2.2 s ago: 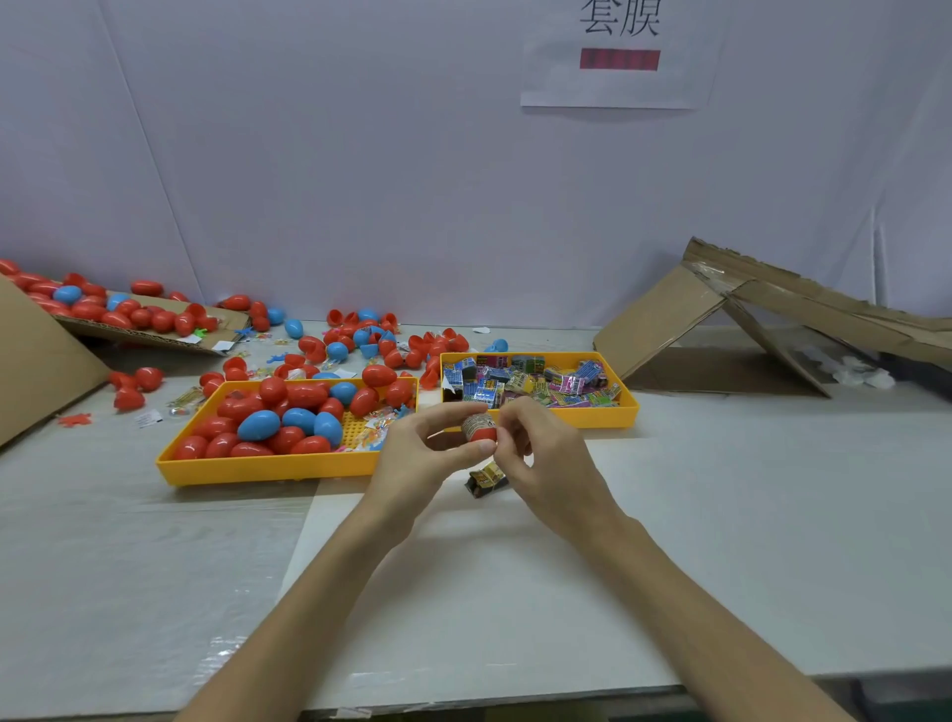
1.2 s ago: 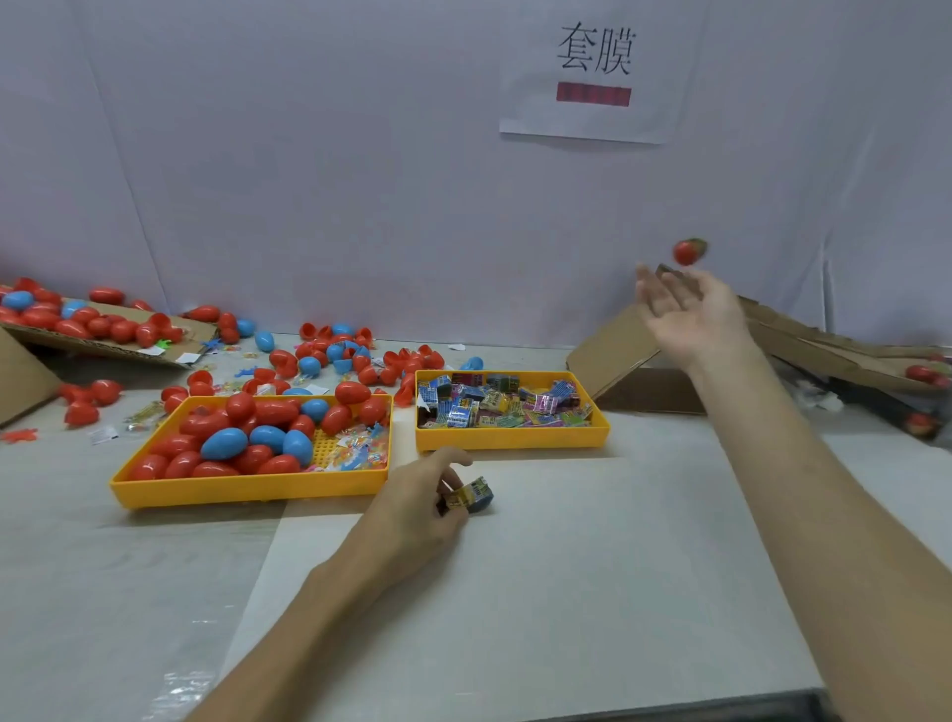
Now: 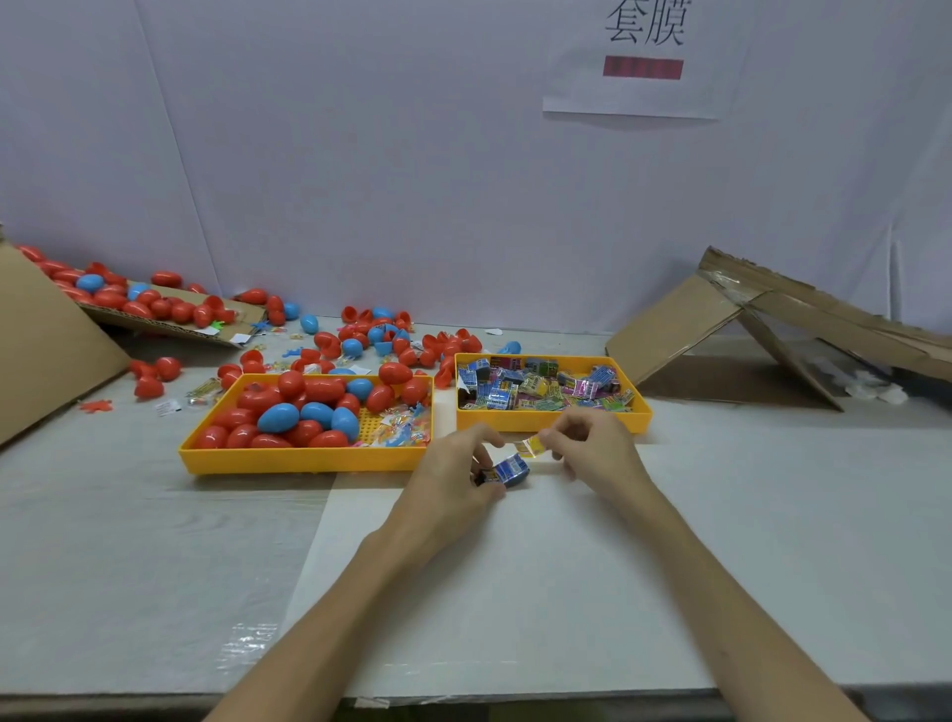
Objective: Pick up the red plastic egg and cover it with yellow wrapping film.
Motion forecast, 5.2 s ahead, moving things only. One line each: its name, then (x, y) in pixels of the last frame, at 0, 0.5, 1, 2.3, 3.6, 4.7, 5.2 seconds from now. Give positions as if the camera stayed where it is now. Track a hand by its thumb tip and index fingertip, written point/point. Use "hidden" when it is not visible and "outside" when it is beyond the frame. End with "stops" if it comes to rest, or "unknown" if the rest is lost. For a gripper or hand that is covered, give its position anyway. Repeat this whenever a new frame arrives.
yellow wrapping film: (533, 447) (519, 441) (505, 435) (516, 440) (508, 440) (508, 396) (510, 397)
left hand: (506, 484)/(507, 445) (510, 443)/(516, 449) (512, 445)/(506, 444) (502, 436)/(506, 452) (485, 442)/(487, 444) (397, 367)/(407, 333) (422, 369)/(424, 366)
right hand: (540, 431)/(545, 445) (521, 428)/(525, 437) (506, 439)/(510, 436) (525, 432)/(527, 412) (517, 442)/(524, 430) (558, 405)/(526, 381) (558, 404)/(525, 382)

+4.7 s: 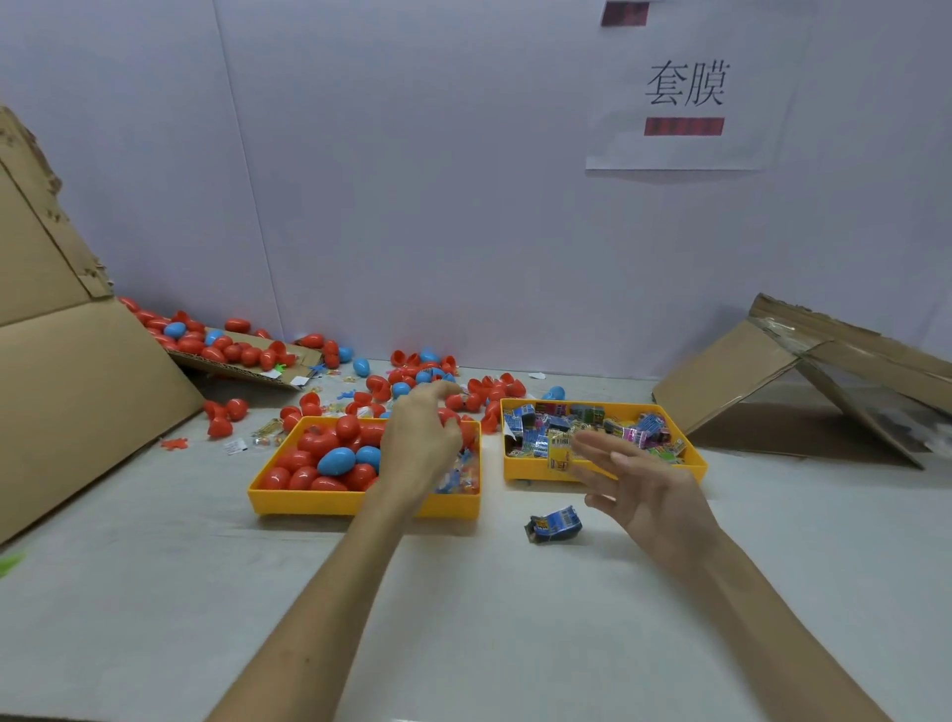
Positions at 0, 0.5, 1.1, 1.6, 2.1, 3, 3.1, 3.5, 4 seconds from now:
red plastic egg: hidden hidden hidden (522, 390) (550, 441) (548, 451) (545, 448) (544, 448) (554, 455)
yellow wrapping film: (559, 448) (560, 450) (569, 460) (579, 439) (582, 439) (574, 445) stops
left hand: (447, 413)/(457, 381) (471, 415)/(472, 412) (482, 411)/(482, 412) (514, 384)/(523, 376) (535, 429)/(554, 419) (560, 439)/(542, 431) (558, 440)/(537, 429) (561, 451)/(540, 431) (568, 463)/(562, 430)
right hand: (608, 457)/(575, 432) (609, 456)/(575, 432) (606, 454)/(580, 439) (628, 436)/(595, 419) (631, 434)/(599, 417) (623, 441)/(590, 428) (620, 443)/(589, 429) (616, 443)/(586, 432) (593, 459)/(584, 435)

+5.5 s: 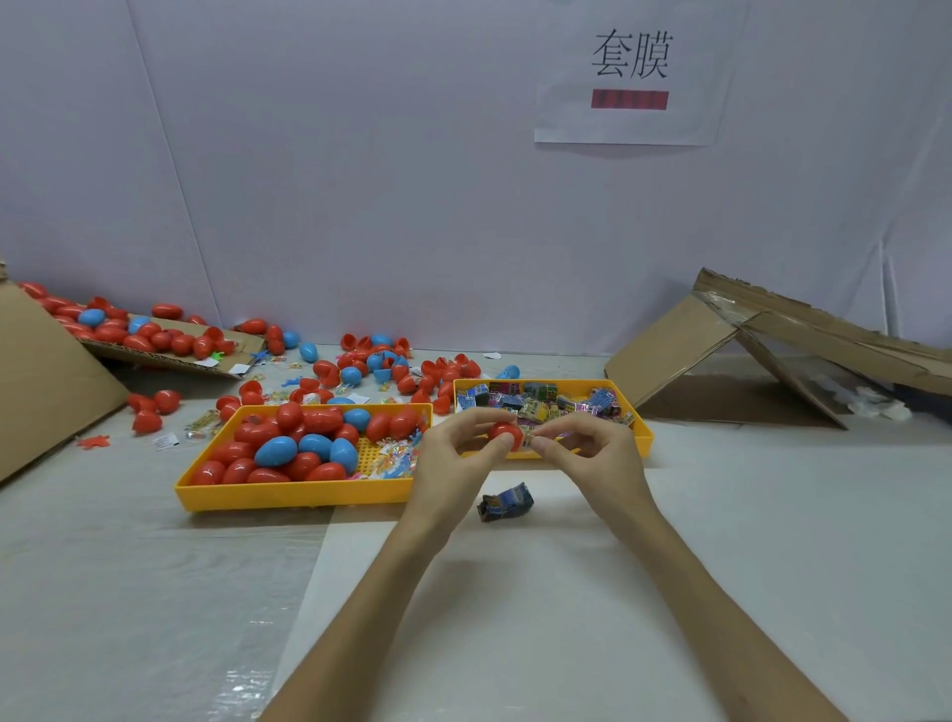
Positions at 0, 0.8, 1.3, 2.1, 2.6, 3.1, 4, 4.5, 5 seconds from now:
yellow wrapping film: (525, 436) (524, 445) (527, 439) (527, 445) (527, 445) (515, 430) (508, 414) stops
left hand: (512, 428)/(518, 413) (503, 423)/(505, 406) (496, 416)/(501, 405) (515, 434)/(521, 418) (521, 440)/(529, 426) (508, 428)/(506, 427) (498, 415)/(515, 413) (501, 423)/(522, 418) (502, 422)/(529, 422)
right hand: (531, 438)/(534, 432) (534, 433)/(537, 428) (535, 432)/(538, 428) (534, 436)/(533, 429) (527, 444)/(527, 436) (516, 438)/(523, 434) (521, 440)/(523, 407) (524, 440)/(531, 411) (519, 439)/(525, 402)

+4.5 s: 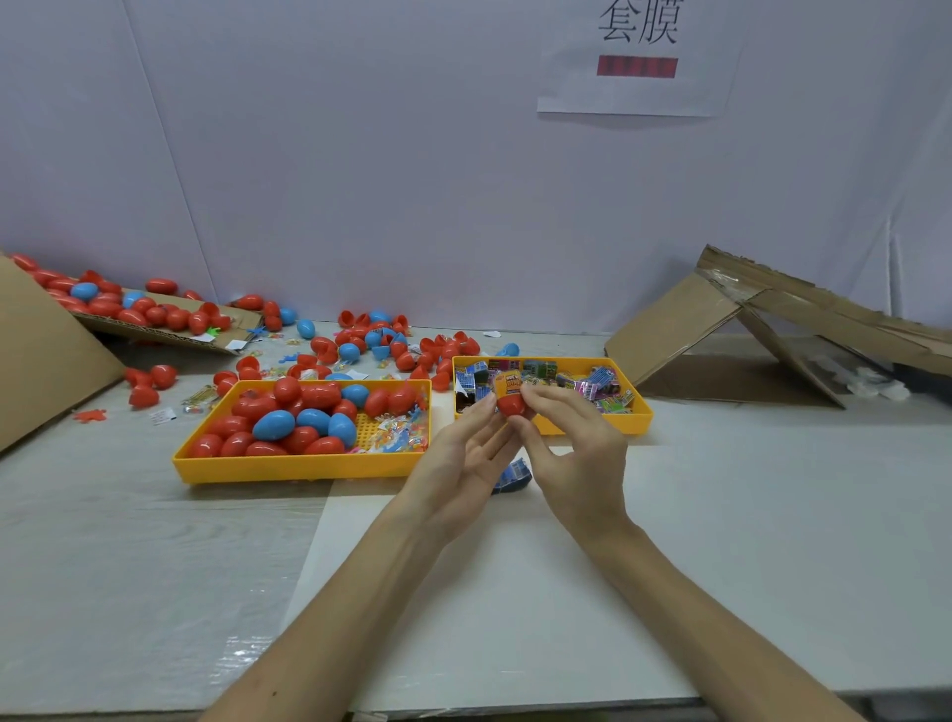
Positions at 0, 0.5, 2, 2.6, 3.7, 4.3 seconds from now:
red plastic egg: (510, 399) (513, 399) (509, 404) (510, 408) (530, 405) (529, 411)
yellow wrapping film: (507, 384) (509, 386) (507, 392) (509, 396) (531, 393) (529, 400)
left hand: (501, 397)/(522, 393) (502, 397)/(529, 396) (491, 391)/(537, 399) (494, 391)/(538, 408) (540, 417)/(533, 365) (534, 421)/(534, 375)
right hand: (524, 415)/(531, 386) (518, 414)/(525, 376) (519, 419)/(524, 390) (529, 406)/(526, 391) (550, 412)/(554, 416) (542, 419)/(545, 419)

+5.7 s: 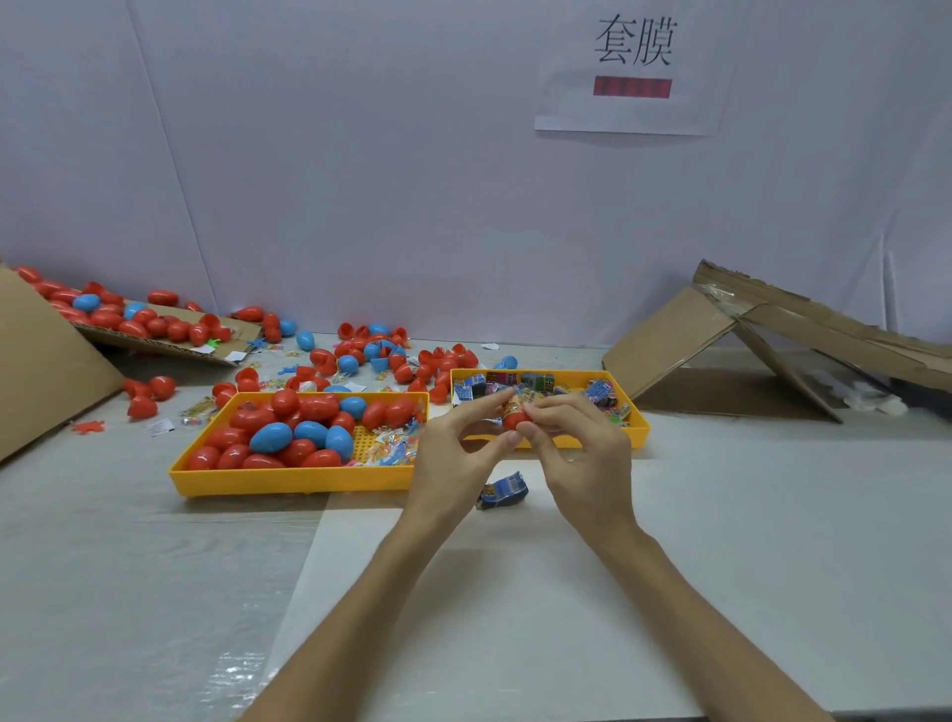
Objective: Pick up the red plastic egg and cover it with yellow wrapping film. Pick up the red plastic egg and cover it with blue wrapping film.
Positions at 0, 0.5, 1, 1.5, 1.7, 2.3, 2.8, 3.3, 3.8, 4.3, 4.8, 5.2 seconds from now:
red plastic egg: (516, 415) (512, 417) (517, 417) (515, 418) (511, 414) (512, 417) (516, 426) (512, 425) (510, 425) (558, 391) hidden hidden
yellow wrapping film: (516, 406) (509, 413) (510, 413) (510, 418) (507, 414) (514, 417) (521, 426) (516, 422) (516, 422) (563, 397) hidden hidden
left hand: (519, 426)/(509, 383) (524, 428)/(509, 387) (511, 412)/(509, 391) (499, 409)/(508, 399) (497, 408)/(502, 400) (500, 414)/(506, 404) (508, 419)/(513, 410) (500, 410)/(510, 413) (496, 403)/(504, 420) (538, 487)/(530, 470) (515, 493)/(526, 452) (520, 499)/(518, 457)
right hand: (526, 421)/(528, 405) (523, 422)/(519, 402) (524, 424)/(523, 392) (526, 420)/(521, 395) (518, 426)/(523, 393) (525, 424)/(524, 403) (533, 421)/(531, 418) (524, 427)/(522, 411) (524, 424)/(515, 404) (569, 399)/(559, 398) (636, 346)/(624, 354) (517, 475)/(541, 486)

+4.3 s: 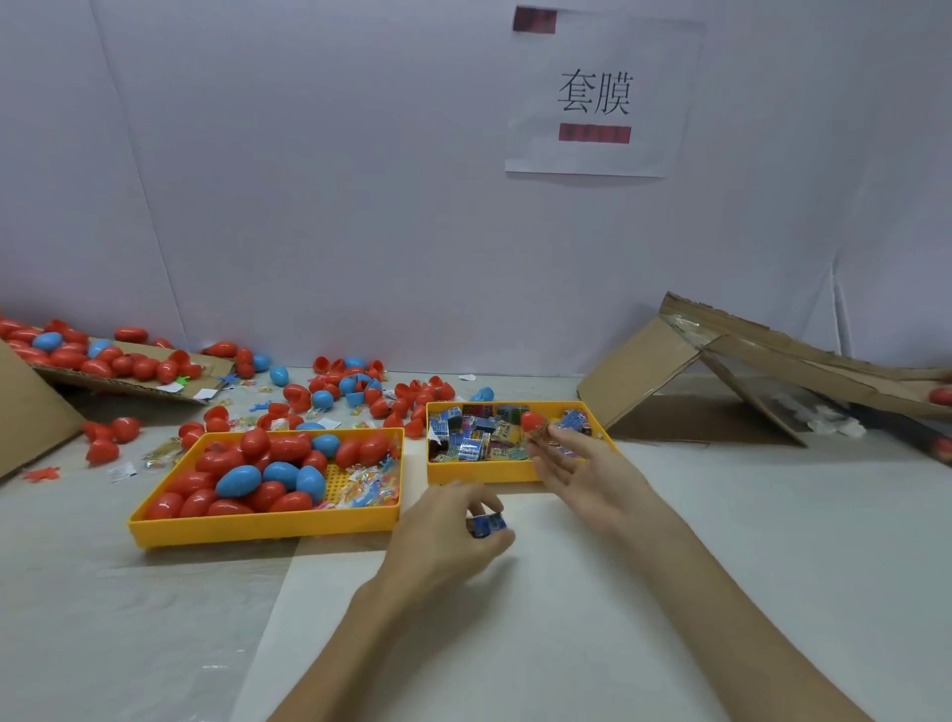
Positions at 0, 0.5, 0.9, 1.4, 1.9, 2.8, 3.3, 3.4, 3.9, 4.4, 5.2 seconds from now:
blue wrapping film: hidden hidden (494, 518) (505, 516) (507, 498) (503, 480) (506, 477) (506, 477) (499, 489) (511, 463) (532, 427)
left hand: (514, 523)/(506, 505) (492, 530)/(502, 486) (497, 536)/(494, 492) (500, 529)/(497, 497) (503, 473)/(507, 475) (495, 474)/(492, 485) (493, 484)/(491, 498) (496, 485)/(491, 498) (491, 487)/(491, 475) (512, 482)/(512, 455) (382, 433)/(377, 424)
right hand: (542, 432)/(533, 431) (606, 379)/(595, 387) (493, 511)/(518, 522) (512, 508)/(518, 520) (507, 487)/(518, 493) (512, 476)/(511, 482) (517, 471)/(515, 475) (511, 474)/(513, 476) (500, 484)/(497, 488) (518, 460)/(509, 465) (547, 440)/(537, 424)

